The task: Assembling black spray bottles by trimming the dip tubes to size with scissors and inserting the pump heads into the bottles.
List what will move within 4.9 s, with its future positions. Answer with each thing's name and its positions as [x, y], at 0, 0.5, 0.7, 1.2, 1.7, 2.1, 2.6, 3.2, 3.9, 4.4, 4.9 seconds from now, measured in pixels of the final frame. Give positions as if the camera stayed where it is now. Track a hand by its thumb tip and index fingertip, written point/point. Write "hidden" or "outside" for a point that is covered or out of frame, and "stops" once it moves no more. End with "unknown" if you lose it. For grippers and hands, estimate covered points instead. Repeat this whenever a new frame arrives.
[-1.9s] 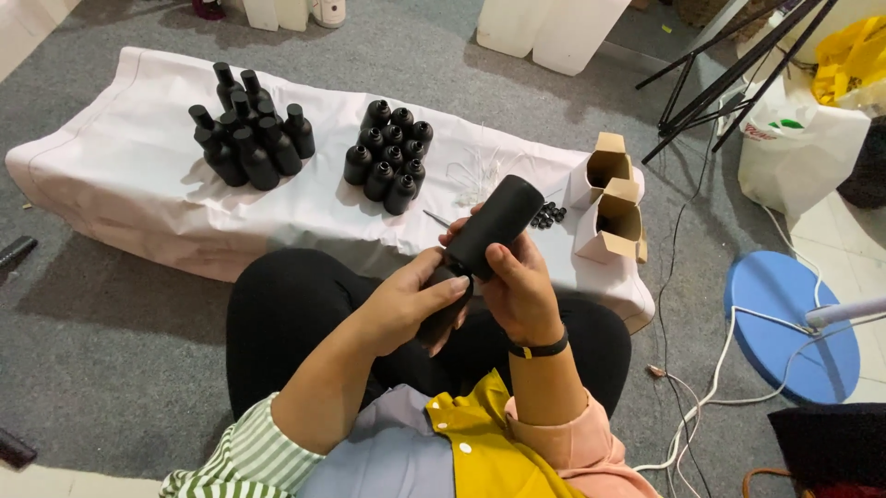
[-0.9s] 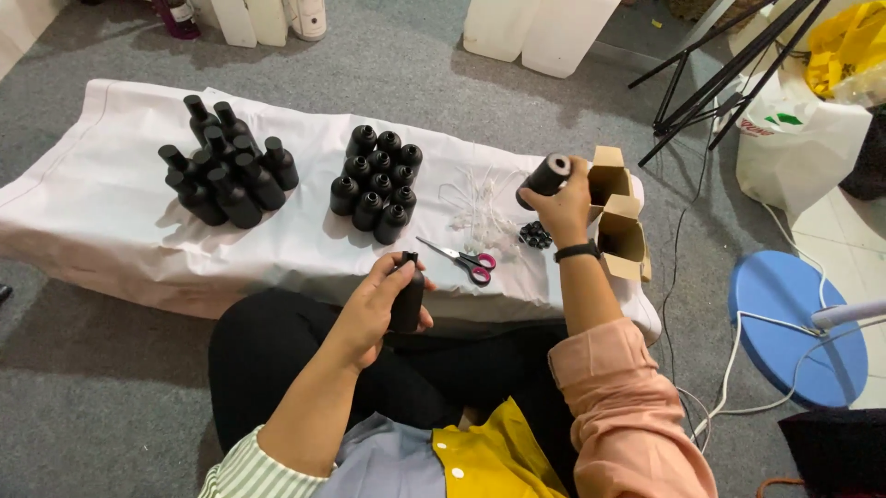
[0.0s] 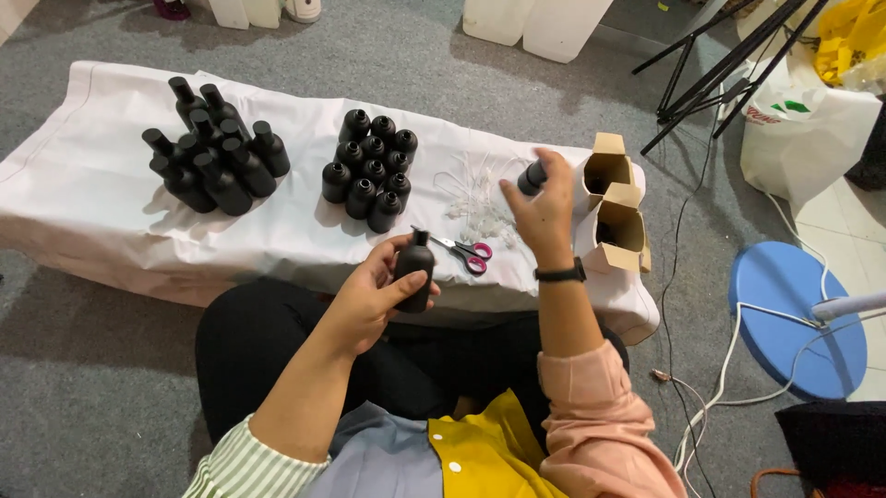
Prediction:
matte black spray bottle: [413, 275] [435, 280] [437, 284] [438, 269] [463, 274] [459, 271] [446, 273] [450, 267] [463, 272] [455, 267] [451, 271]
left hand: [423, 273]/[420, 241] [443, 289]/[431, 249] [451, 302]/[431, 258] [426, 266]/[434, 242] [458, 268]/[451, 240] [439, 252]/[437, 231] [464, 271]/[448, 238] [446, 256]/[444, 228] [461, 277]/[445, 238] [444, 266]/[432, 232] [441, 267]/[436, 232]
right hand: [504, 183]/[540, 151] [466, 245]/[442, 241] [468, 251]/[443, 250] [461, 269]/[462, 218] [453, 287]/[487, 255] [443, 294]/[475, 255] [438, 293]/[457, 254] [469, 280]/[456, 247] [451, 289]/[484, 257] [471, 279]/[478, 252] [439, 302]/[475, 240]

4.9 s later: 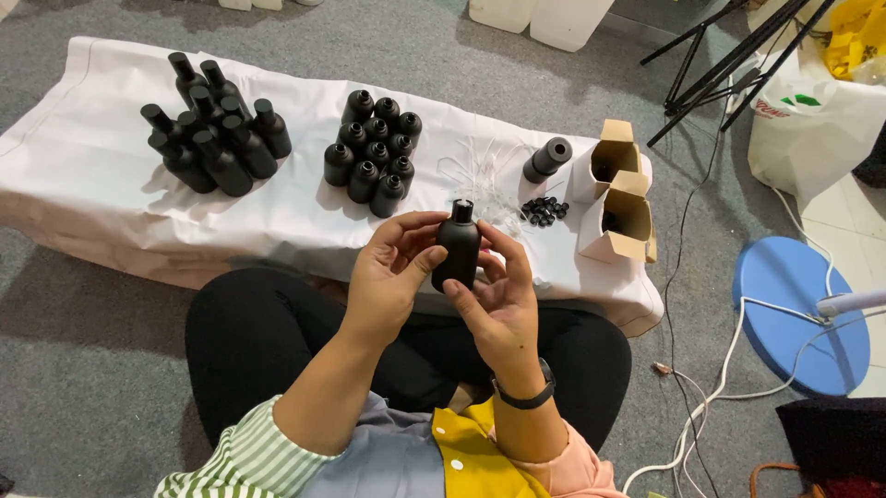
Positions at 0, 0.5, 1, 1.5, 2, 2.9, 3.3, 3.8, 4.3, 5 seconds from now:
matte black spray bottle: [457, 252] [460, 260] [454, 256] [462, 256] [461, 246] [445, 245] [455, 249] [449, 253] [443, 259] [379, 236]
left hand: [446, 248]/[442, 213] [466, 273]/[454, 221] [443, 251]/[442, 220] [447, 257]/[449, 242] [448, 259]/[447, 225] [435, 253]/[439, 228] [454, 269]/[446, 228] [433, 254]/[455, 235] [448, 272]/[446, 241] [373, 233]/[393, 223]
right hand: [444, 283]/[481, 221] [441, 291]/[486, 230] [438, 290]/[480, 227] [447, 286]/[488, 234] [442, 277]/[490, 215] [439, 281]/[479, 222] [439, 285]/[491, 223] [428, 299]/[479, 224] [417, 299]/[461, 232] [562, 217]/[563, 196]

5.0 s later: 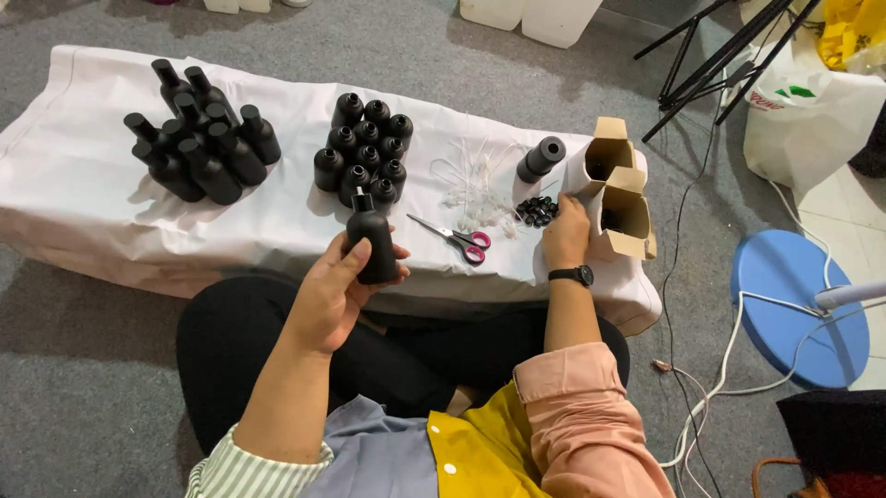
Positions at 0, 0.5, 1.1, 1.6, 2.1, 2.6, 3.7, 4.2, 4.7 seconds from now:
matte black spray bottle: [370, 243] [383, 253] [403, 269] [406, 275] [408, 280] [407, 286] [412, 286] stops
small black spray nozzle: hidden hidden [487, 221] [479, 243] [476, 247] [484, 252] [469, 253] stops
left hand: [363, 240]/[385, 229] [375, 248]/[399, 237] [402, 264]/[404, 251] [405, 267]/[415, 253] [423, 296]/[416, 254] [432, 309]/[410, 256] [434, 304]/[428, 263] [434, 303]/[426, 263] [440, 307]/[422, 259]
right hand: [558, 217]/[559, 195] [559, 211]/[559, 198] [502, 223]/[498, 215] [494, 248]/[480, 229] [492, 248]/[474, 228] [498, 254]/[487, 237] [482, 252]/[472, 236] [480, 254]/[470, 237] [481, 259]/[477, 248]

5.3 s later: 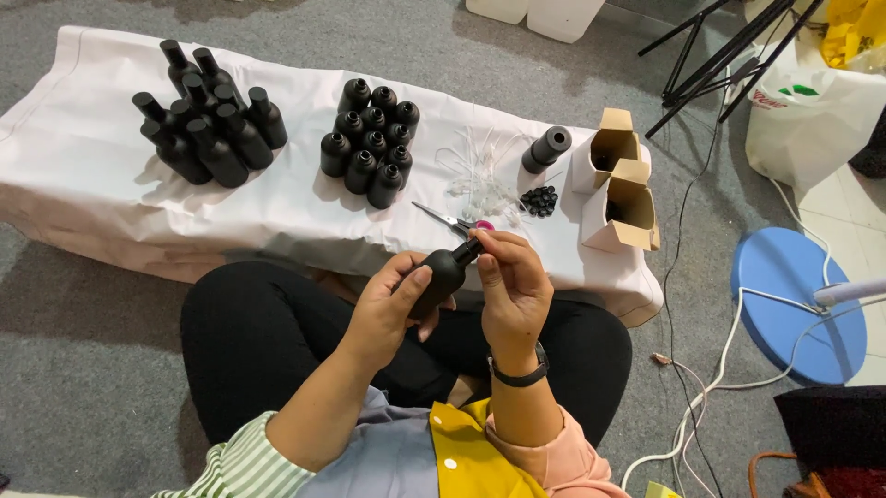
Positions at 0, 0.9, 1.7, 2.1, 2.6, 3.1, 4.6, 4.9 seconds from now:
matte black spray bottle: [435, 281] [432, 286] [434, 294] [436, 293] [453, 285] [482, 277] [470, 285] [453, 287]
small black spray nozzle: [475, 245] [468, 244] hidden hidden [484, 235] [491, 231] [474, 246] [463, 235]
left hand: [421, 266]/[439, 270] [413, 253]/[432, 284] [418, 258]/[442, 289] [419, 260]/[449, 285] [428, 264]/[475, 285] [456, 260]/[453, 233] [488, 266]/[483, 242] [473, 243]/[469, 231]
right hand: [487, 254]/[482, 235] [472, 247]/[470, 235] [459, 258]/[479, 257] [463, 256]/[479, 253] [483, 284]/[496, 218] [472, 284]/[529, 214] [439, 288]/[497, 225] [423, 302]/[502, 227]

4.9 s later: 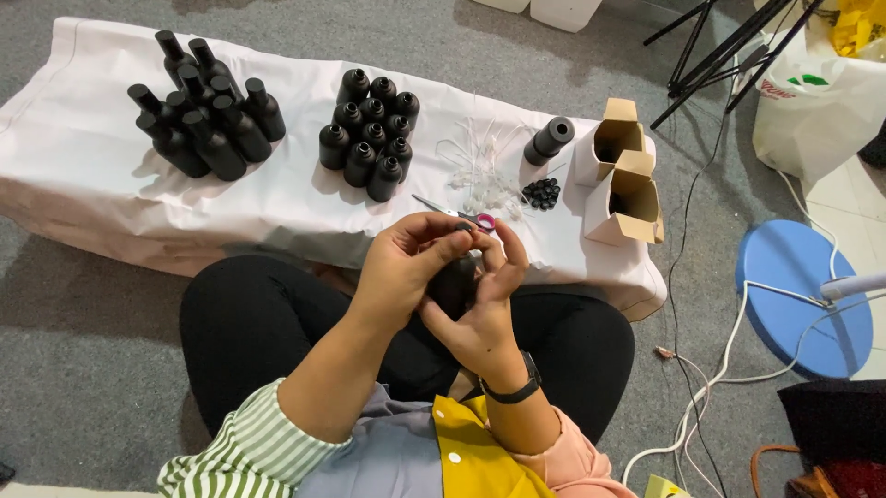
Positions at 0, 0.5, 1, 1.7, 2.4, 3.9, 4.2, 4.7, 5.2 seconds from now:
matte black spray bottle: [453, 281] [433, 272] [449, 259] [451, 246] [443, 245] [393, 179] [397, 183] [399, 182] [411, 180]
small black spray nozzle: [462, 228] [438, 212] [460, 199] [467, 190] [475, 209] [403, 129] [411, 135] [415, 135] [423, 132]
left hand: [472, 236]/[469, 224] [425, 199]/[453, 204] [461, 240]/[457, 215] [447, 221]/[451, 206] [458, 257]/[448, 229] [383, 164]/[420, 166] [385, 164]/[422, 172] [384, 160]/[425, 170] [391, 167]/[436, 165]
right hand: [422, 296]/[503, 220] [412, 323]/[478, 242] [420, 296]/[484, 242] [451, 267]/[486, 228] [451, 262]/[471, 231] [609, 213]/[605, 207] [623, 209]/[613, 205] [622, 209]/[612, 192] [627, 192]/[625, 183]

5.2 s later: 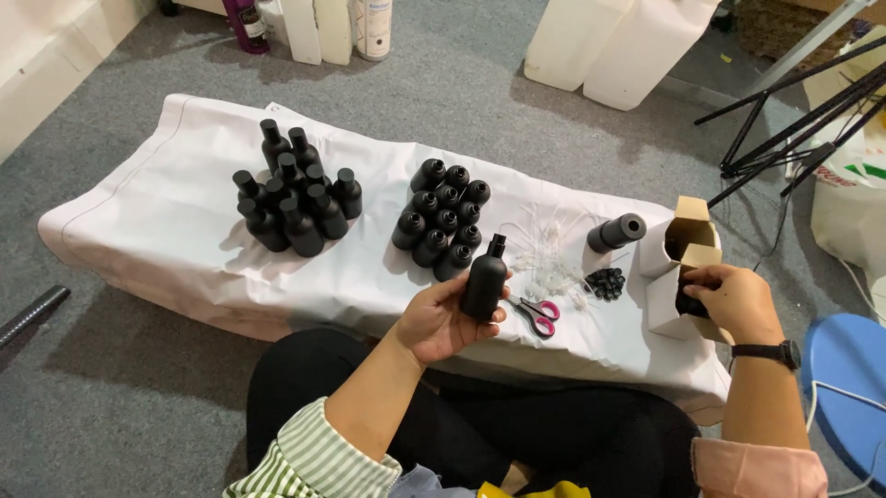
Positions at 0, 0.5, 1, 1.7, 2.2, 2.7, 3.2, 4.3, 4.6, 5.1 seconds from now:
matte black spray bottle: [483, 286] [486, 293] [478, 326] [491, 362] [494, 361] [490, 355] [470, 346] [477, 366] [481, 363] [483, 354]
small black spray nozzle: [498, 241] [517, 255] [535, 303] hidden hidden hidden hidden hidden hidden hidden
black bottle cap: hidden [726, 283] [588, 326] [572, 363] [565, 371] [554, 367] [525, 378] [507, 372] [508, 371] [505, 384]
left hand: [465, 274]/[508, 272] [473, 291]/[495, 274] [488, 344]/[487, 303] [508, 384]/[498, 332] [504, 380]/[491, 332] [487, 340]/[474, 307] [458, 317]/[455, 302] [476, 331]/[467, 327] [492, 331]/[481, 326] [463, 298]/[472, 311]
right hand: [694, 295]/[691, 284] [717, 297]/[699, 266] [584, 345]/[600, 310] [559, 373]/[582, 347] [555, 379]/[571, 361] [544, 375]/[559, 358] [514, 383]/[534, 370] [499, 385]/[518, 362] [497, 384]/[512, 364] [499, 392]/[478, 381]

